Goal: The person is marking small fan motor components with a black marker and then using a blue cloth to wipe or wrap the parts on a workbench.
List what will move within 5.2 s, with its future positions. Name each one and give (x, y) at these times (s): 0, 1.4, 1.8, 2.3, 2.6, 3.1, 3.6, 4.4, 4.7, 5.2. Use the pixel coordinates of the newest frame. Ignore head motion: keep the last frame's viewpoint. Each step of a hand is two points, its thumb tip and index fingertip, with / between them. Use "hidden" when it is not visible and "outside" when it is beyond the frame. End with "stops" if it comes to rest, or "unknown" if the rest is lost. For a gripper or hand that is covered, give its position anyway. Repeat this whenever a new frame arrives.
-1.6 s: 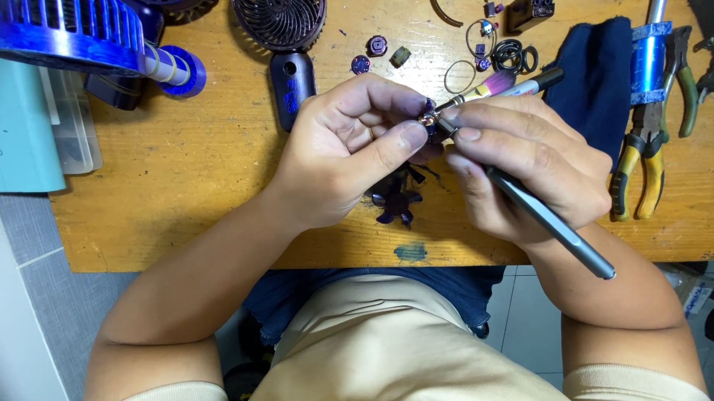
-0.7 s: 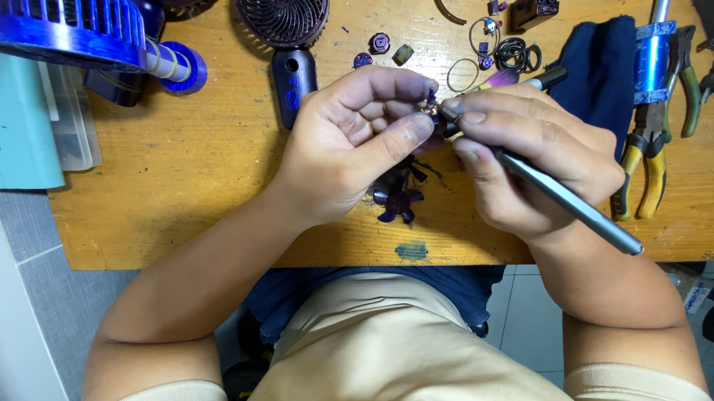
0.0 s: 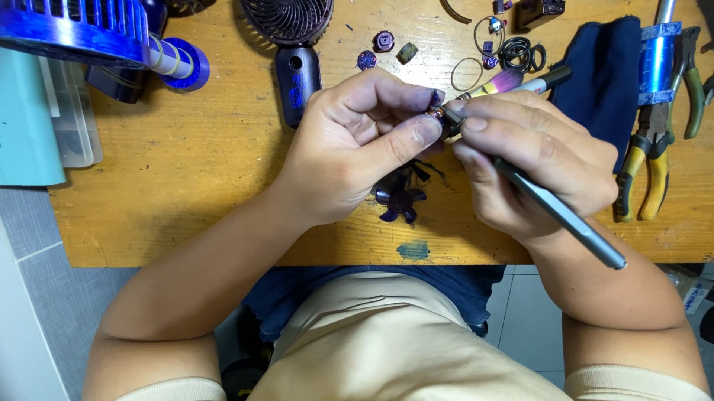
grey metal craft knife: (533, 189) (543, 187) (523, 193) (540, 174) (542, 177) (527, 191) (528, 192) (540, 185) (535, 186) (526, 196)
small purple motor stator with copper coils: (435, 109) (435, 114) (430, 109) (428, 112) (429, 114) (428, 115) (430, 117) (425, 126) stops
left hand: (430, 132)/(429, 108) (431, 140)/(437, 106) (429, 136)/(434, 105) (434, 138)/(427, 109) (434, 140)/(430, 112) (434, 141)/(428, 113) (436, 140)/(427, 114) (441, 154)/(421, 116) (439, 151)/(418, 120) (438, 150)/(414, 125)
right hand: (458, 142)/(465, 127) (464, 146)/(470, 128) (448, 141)/(457, 132) (460, 141)/(465, 125) (460, 148)/(469, 129) (449, 150)/(459, 135) (456, 150)/(460, 139) (455, 159)/(465, 143) (455, 158)/(461, 141) (448, 158)/(455, 150)

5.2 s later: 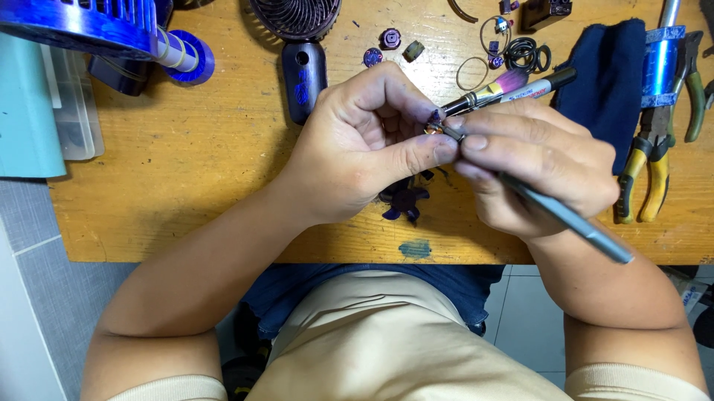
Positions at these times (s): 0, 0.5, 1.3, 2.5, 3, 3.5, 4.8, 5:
grey metal craft knife: (533, 195) (548, 186) (533, 187) (556, 175) (551, 184) (563, 172) (546, 182) (543, 179)
small purple motor stator with copper coils: (434, 125) (442, 114) (441, 107) (445, 113) (444, 114) (443, 114) (436, 109) (432, 109)
left hand: (446, 148)/(423, 123) (443, 142)/(444, 106) (437, 126)/(453, 86) (434, 126)/(458, 92) (432, 127)/(456, 91) (429, 123)/(459, 93) (439, 134)/(435, 104) (440, 133)/(432, 104)
right hand: (456, 156)/(463, 148) (476, 151)/(480, 135) (463, 141)/(471, 131) (483, 136)/(485, 126) (480, 148)/(481, 129) (485, 139)/(488, 120) (466, 141)/(473, 125) (465, 141)/(470, 126)

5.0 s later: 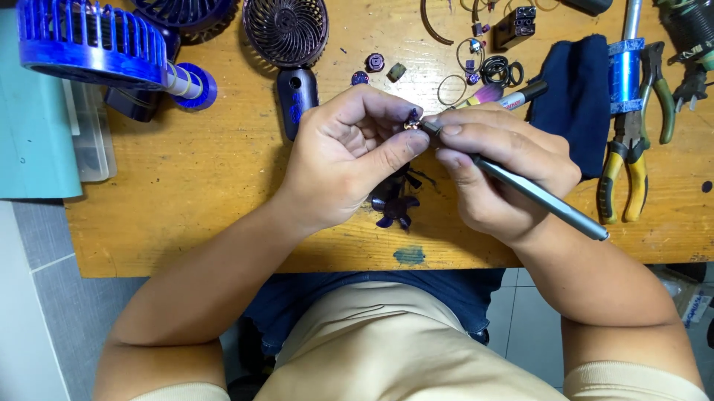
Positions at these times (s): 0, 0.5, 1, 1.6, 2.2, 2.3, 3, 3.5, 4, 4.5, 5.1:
grey metal craft knife: (512, 179) (508, 182) (510, 182) (500, 194) (509, 192) (511, 194) (504, 196) (509, 193) (508, 193) (512, 192) (515, 193)
left hand: (419, 143)/(410, 117) (419, 144)/(408, 119) (422, 149)/(404, 122) (423, 148)/(408, 126) (419, 150)/(415, 117) (419, 150)/(418, 116) (417, 144)/(421, 114) (409, 140)/(424, 111) (409, 136)/(427, 111) (402, 129)/(427, 107) (413, 143)/(420, 112)
right hand: (440, 149)/(444, 135) (433, 151)/(437, 137) (435, 152)/(439, 141) (431, 159)/(436, 147) (441, 164)/(444, 147) (443, 163)/(446, 146) (439, 158)/(444, 144) (442, 158)/(443, 144) (442, 156)/(446, 142) (444, 156)/(445, 143) (450, 157)/(449, 140)

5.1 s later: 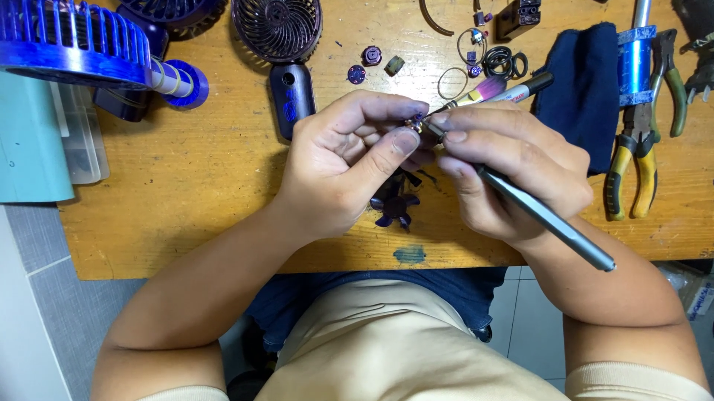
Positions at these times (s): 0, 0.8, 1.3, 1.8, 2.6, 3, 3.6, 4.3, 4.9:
grey metal craft knife: (518, 196) (502, 204) (498, 205) (500, 209) (510, 204) stops
left hand: (410, 143)/(418, 110) (414, 146)/(410, 120) (419, 150)/(406, 125) (418, 150)/(403, 130) (419, 148)/(402, 119) (411, 141)/(410, 115) (405, 140)/(413, 119) (406, 142)/(414, 119) (397, 129)/(419, 112)
right hand: (449, 158)/(448, 140) (438, 156)/(440, 145) (434, 159)/(439, 150) (434, 164)/(438, 155) (445, 161)/(448, 149) (445, 160)/(446, 145) stops

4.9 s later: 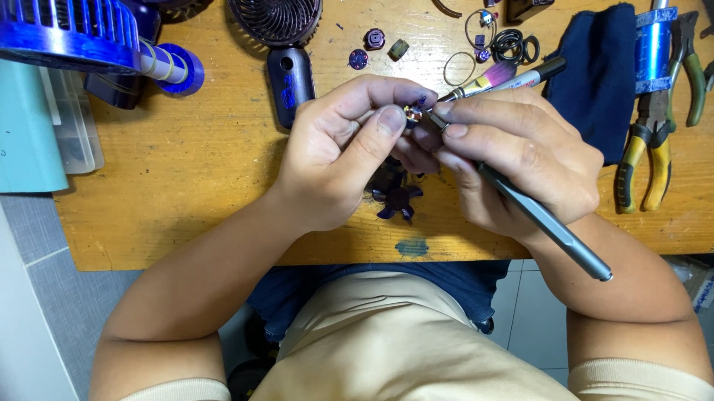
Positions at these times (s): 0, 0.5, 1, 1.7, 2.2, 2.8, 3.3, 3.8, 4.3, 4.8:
left hand: (400, 116)/(423, 98) (402, 118)/(426, 108) (407, 121)/(418, 92) (421, 140)/(409, 119) (418, 130)/(407, 108) (413, 128)/(414, 108) (412, 125)/(415, 102) (405, 124)/(419, 103) (405, 123)/(420, 102) (403, 121)/(423, 98)

